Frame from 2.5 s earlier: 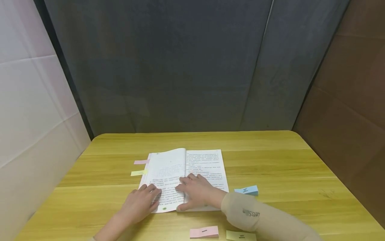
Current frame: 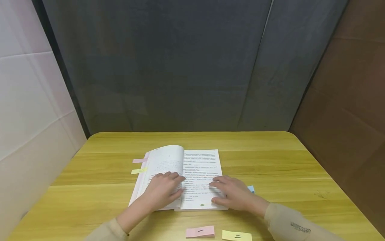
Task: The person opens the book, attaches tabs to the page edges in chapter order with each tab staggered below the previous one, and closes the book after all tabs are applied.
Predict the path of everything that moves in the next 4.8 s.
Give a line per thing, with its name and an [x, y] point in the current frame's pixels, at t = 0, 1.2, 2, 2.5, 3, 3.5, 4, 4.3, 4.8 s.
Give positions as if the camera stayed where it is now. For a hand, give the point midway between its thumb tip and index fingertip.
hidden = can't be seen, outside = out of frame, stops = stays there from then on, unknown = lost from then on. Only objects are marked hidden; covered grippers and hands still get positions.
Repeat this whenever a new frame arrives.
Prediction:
blue sticky tab pad: [248, 189] [240, 192] [243, 191] [243, 191] [243, 191] [243, 191] [241, 189] [238, 186] [233, 184]
left hand: [176, 184] [201, 184] [217, 190] [222, 193] [225, 192] [224, 192] [221, 189] [219, 187] [217, 184]
right hand: [202, 191] [222, 188] [233, 188] [237, 188] [237, 188] [237, 187] [237, 185] [236, 182] [232, 180]

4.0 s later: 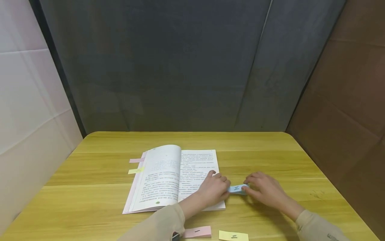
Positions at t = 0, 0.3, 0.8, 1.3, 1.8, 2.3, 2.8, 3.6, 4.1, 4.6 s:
blue sticky tab pad: [238, 189] [235, 187] [230, 184] [228, 184] [228, 184] [228, 186] [229, 187] [234, 190] [245, 203] [244, 207]
single blue sticky tab: hidden hidden hidden hidden hidden [226, 184] [228, 185] [233, 182] [237, 170] [232, 167]
left hand: [218, 189] [216, 187] [214, 185] [212, 184] [212, 184] [212, 186] [213, 186] [216, 191] [225, 203] [225, 206]
right hand: [234, 185] [233, 182] [229, 180] [224, 177] [226, 180] [222, 187] [223, 189] [232, 180] [237, 169] [232, 166]

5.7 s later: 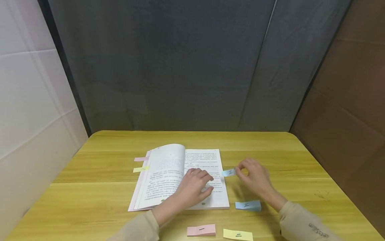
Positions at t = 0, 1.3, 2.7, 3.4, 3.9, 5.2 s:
single blue sticky tab: [230, 173] [230, 181] [231, 184] [230, 182] [226, 183] [226, 183]
left hand: [205, 183] [216, 190] [216, 192] [206, 188] [175, 191] [139, 192]
right hand: [228, 170] [225, 177] [231, 181] [227, 171] [217, 180] [213, 195]

